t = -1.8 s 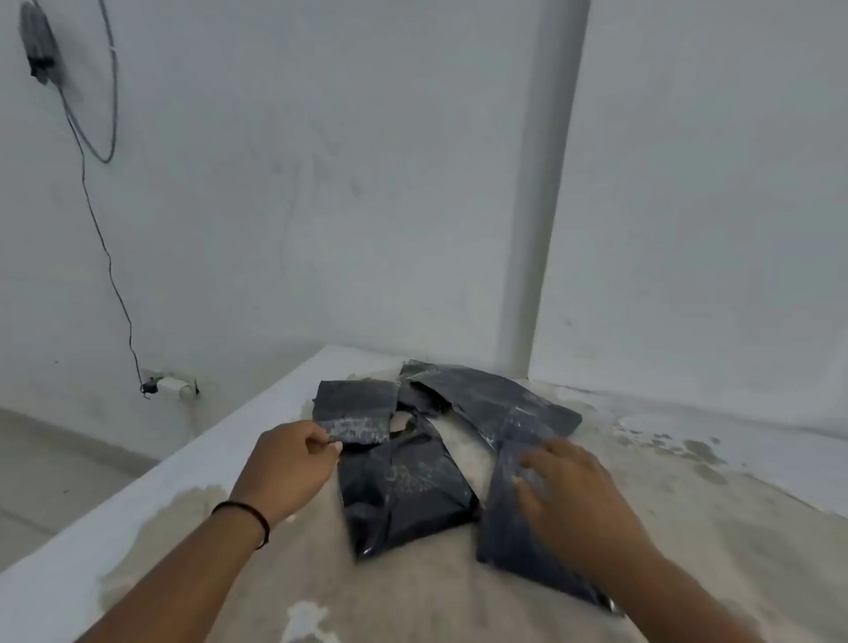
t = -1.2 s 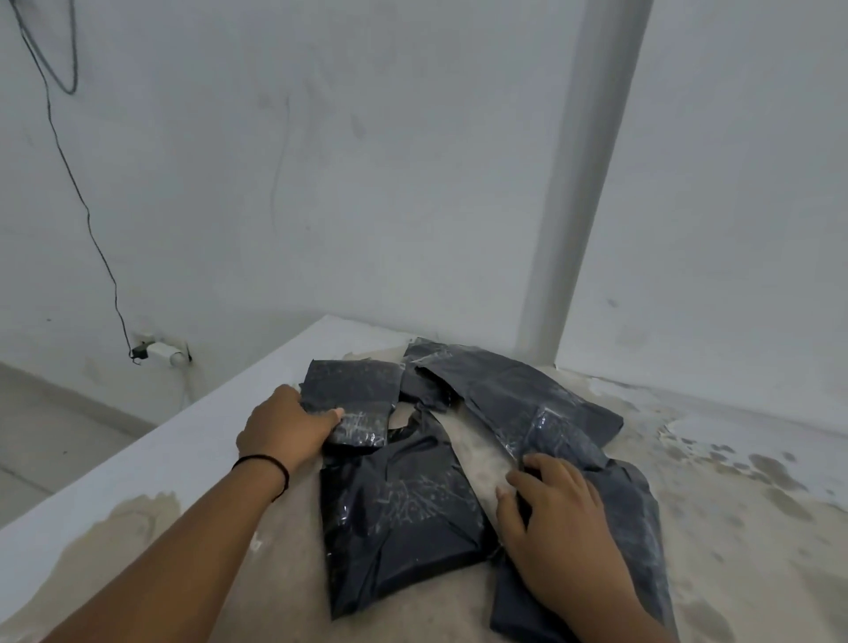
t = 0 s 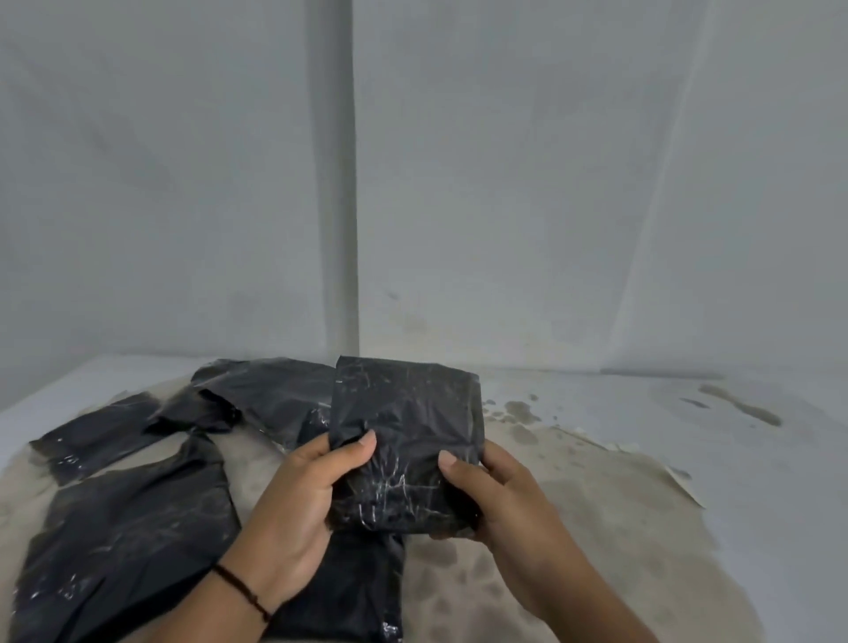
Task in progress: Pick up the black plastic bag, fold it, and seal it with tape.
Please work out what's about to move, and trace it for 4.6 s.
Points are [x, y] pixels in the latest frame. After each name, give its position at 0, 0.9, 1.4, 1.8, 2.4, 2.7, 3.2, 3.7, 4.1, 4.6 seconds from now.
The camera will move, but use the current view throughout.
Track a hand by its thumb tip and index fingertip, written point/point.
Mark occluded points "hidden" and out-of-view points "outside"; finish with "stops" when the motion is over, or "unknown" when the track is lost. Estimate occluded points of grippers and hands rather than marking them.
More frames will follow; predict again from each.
small black plastic bag: [407, 445] [421, 409] [378, 434] [405, 462] [407, 508] [406, 521] [397, 494] [416, 532] [456, 515] outside
left hand: [381, 441]/[395, 431] [425, 501]/[413, 427] [355, 468]/[367, 444] [379, 487]/[382, 445] [314, 433]/[373, 452] [375, 518]/[387, 471] [363, 497]/[375, 451] [427, 555]/[419, 500] [470, 562]/[460, 488] outside
right hand: [439, 458]/[425, 447] [435, 440]/[397, 450] [451, 443]/[449, 419] [439, 475]/[422, 460] [439, 474]/[424, 472] [441, 493]/[419, 460] [433, 493]/[424, 472] [439, 505]/[428, 447] [465, 497]/[456, 481] outside

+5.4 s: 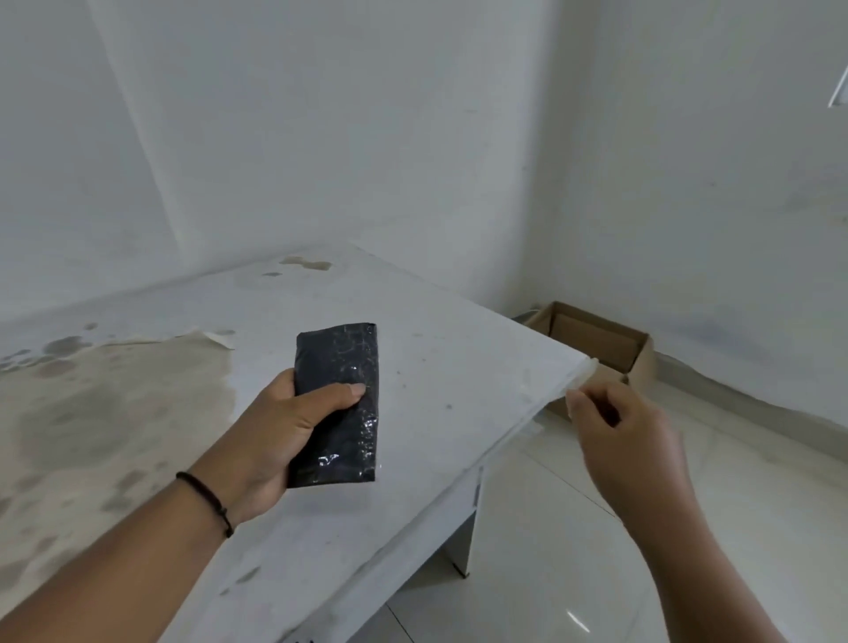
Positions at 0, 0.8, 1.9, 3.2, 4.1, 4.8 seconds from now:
small black plastic bag: [337, 404] [329, 420] [316, 416] outside outside outside
strip of clear tape: [567, 384] [568, 386] [536, 308] outside outside outside
left hand: [367, 390]/[360, 377] [360, 408]/[351, 395] [338, 402]/[334, 384] outside outside outside
right hand: [575, 388]/[562, 403] [581, 343]/[584, 379] [548, 282]/[543, 296] outside outside outside

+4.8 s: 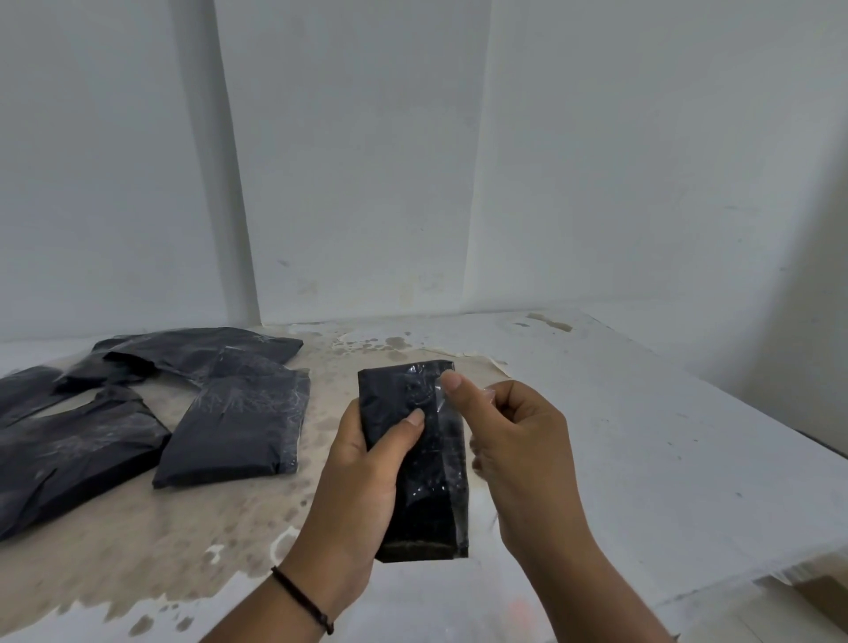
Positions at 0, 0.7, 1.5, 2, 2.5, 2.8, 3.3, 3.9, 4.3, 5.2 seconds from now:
small black plastic bag: [416, 460] [415, 462] [419, 467] [418, 472] [385, 447] [382, 443] [384, 443] [391, 446] [414, 519] [406, 581]
strip of clear tape: [453, 457] [453, 454] [453, 458] [453, 463] [421, 435] [419, 433] [419, 435] [427, 427] [418, 529] [413, 582]
left hand: [421, 411]/[420, 389] [421, 410]/[415, 397] [423, 415]/[419, 398] [445, 424]/[423, 398] [407, 402]/[381, 383] [403, 397]/[380, 382] [409, 396]/[384, 384] [409, 401]/[394, 384] [398, 534]/[402, 479] [381, 589]/[382, 592]
right hand: [446, 373]/[477, 422] [446, 371]/[477, 424] [439, 380]/[466, 430] [440, 381]/[469, 435] [439, 472]/[458, 454] [442, 457]/[440, 486] [435, 462]/[464, 502] [411, 483]/[446, 437] [449, 540]/[448, 498] [445, 589]/[465, 623]

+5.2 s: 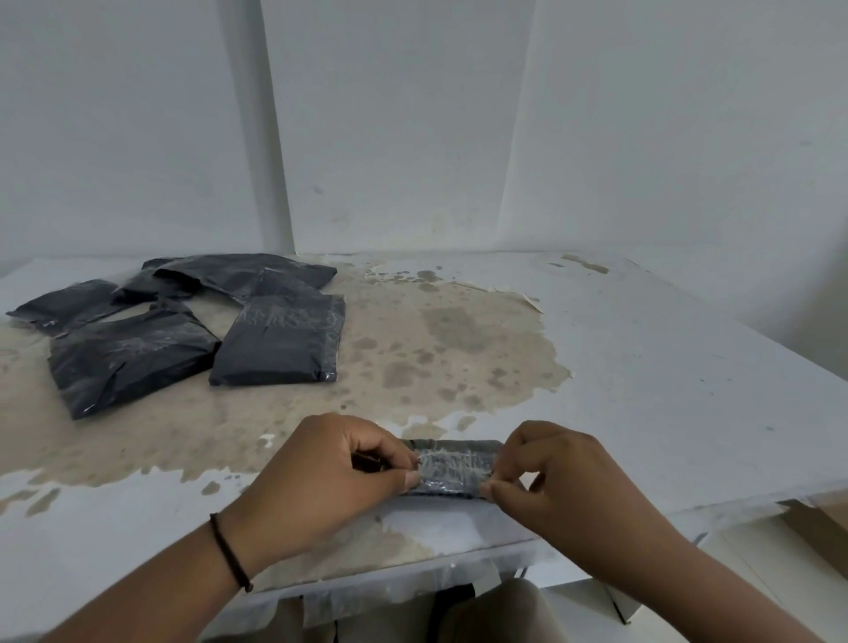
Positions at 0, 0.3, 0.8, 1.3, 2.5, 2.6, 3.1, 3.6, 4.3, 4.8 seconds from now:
small black plastic bag: [441, 468] [442, 470] [441, 469] [446, 470] [422, 351] [414, 325] [364, 284] [398, 270] [479, 259] [477, 249]
strip of clear tape: [448, 469] [448, 471] [446, 481] [448, 475] [427, 369] [420, 347] [393, 295] [421, 286] hidden hidden
left hand: [419, 473]/[420, 474] [425, 479]/[425, 418] [419, 478]/[437, 429] [413, 472]/[432, 440] [382, 381]/[390, 330] [370, 343]/[367, 319] [363, 306]/[379, 299] [395, 286]/[387, 275] [423, 330]/[422, 319] [421, 340]/[420, 330]
right hand: [477, 478]/[494, 505] [479, 470]/[493, 490] [463, 523]/[451, 410] [481, 498]/[459, 424] [458, 385]/[470, 319] [445, 366]/[459, 318] [387, 300]/[406, 271] [410, 308]/[414, 308] [503, 260]/[508, 256] [479, 265]/[485, 261]

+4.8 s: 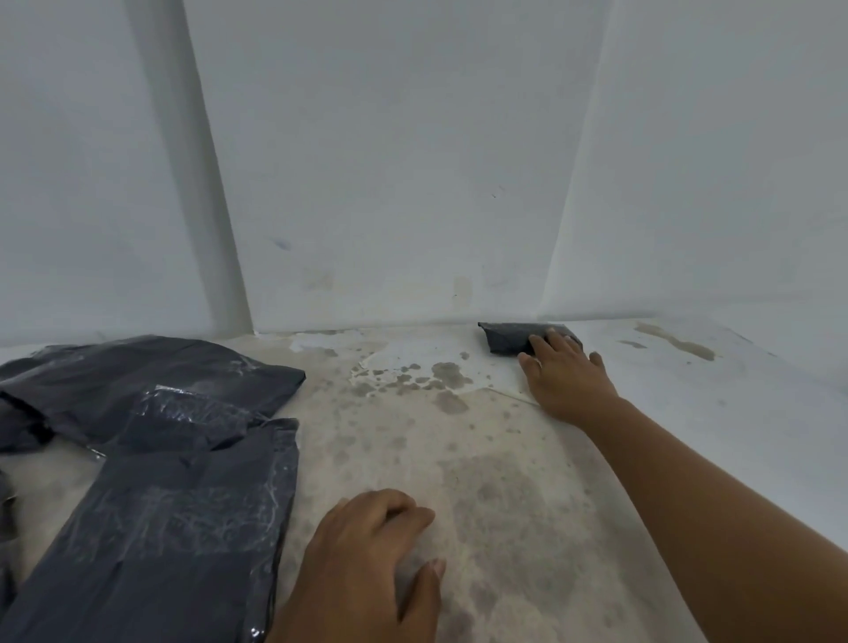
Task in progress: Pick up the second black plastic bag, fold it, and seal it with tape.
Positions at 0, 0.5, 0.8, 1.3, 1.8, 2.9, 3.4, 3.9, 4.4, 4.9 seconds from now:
large black plastic bag: [5, 530] [5, 530] [5, 530] [5, 530] outside [342, 427] [242, 484] [313, 551] [312, 580] outside
left hand: [446, 575]/[442, 529] [441, 569]/[439, 520] [390, 504]/[404, 489] outside outside [97, 531]/[14, 478] [133, 571]/[155, 499] [114, 625]/[186, 549] [96, 581]/[149, 550] outside
right hand: [527, 356]/[532, 343] [514, 347]/[514, 332] [425, 460]/[429, 425] [360, 517]/[373, 482] [358, 510]/[380, 461] [305, 527]/[306, 490] [257, 592]/[250, 530] [301, 588]/[288, 559] [340, 506]/[295, 541] outside/[264, 605]

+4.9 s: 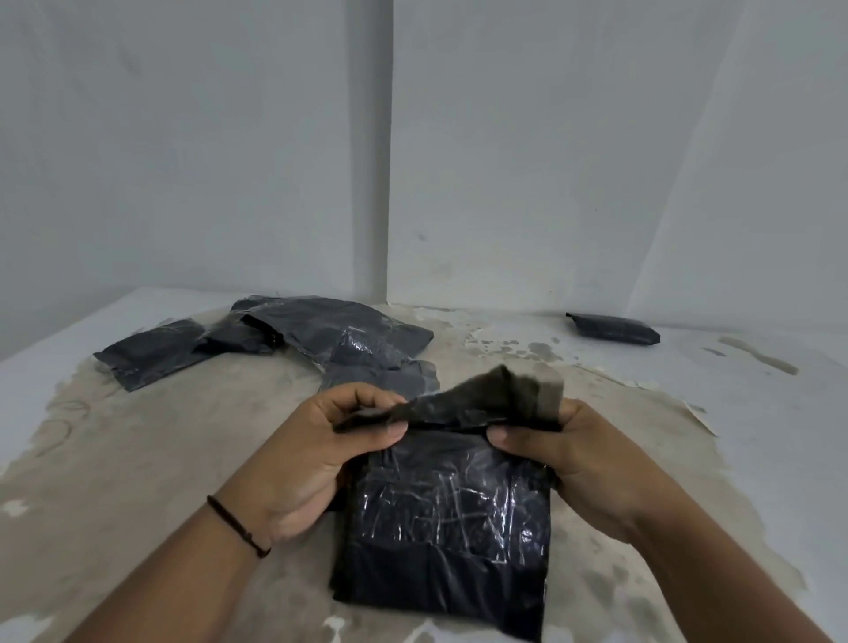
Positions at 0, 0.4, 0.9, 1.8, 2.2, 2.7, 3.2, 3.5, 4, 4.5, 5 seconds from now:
large black plastic bag: [447, 501] [442, 508] [460, 521] [468, 500] [484, 491] [629, 580] [717, 593] [717, 601] [776, 632] outside outside
left hand: [417, 447]/[399, 416] [372, 414]/[379, 398] [422, 455]/[424, 417] [428, 478]/[433, 432] [432, 478]/[443, 421] [602, 528]/[595, 507] [704, 563]/[626, 458] [740, 601]/[705, 539] outside/[728, 563] outside/[792, 580] outside/[789, 578]
right hand: [493, 444]/[470, 420] [505, 444]/[481, 422] [546, 480]/[502, 403] [517, 459]/[502, 457] [547, 446]/[530, 447] [633, 466]/[601, 434] [736, 593]/[724, 527] [738, 584]/[718, 527] outside outside outside

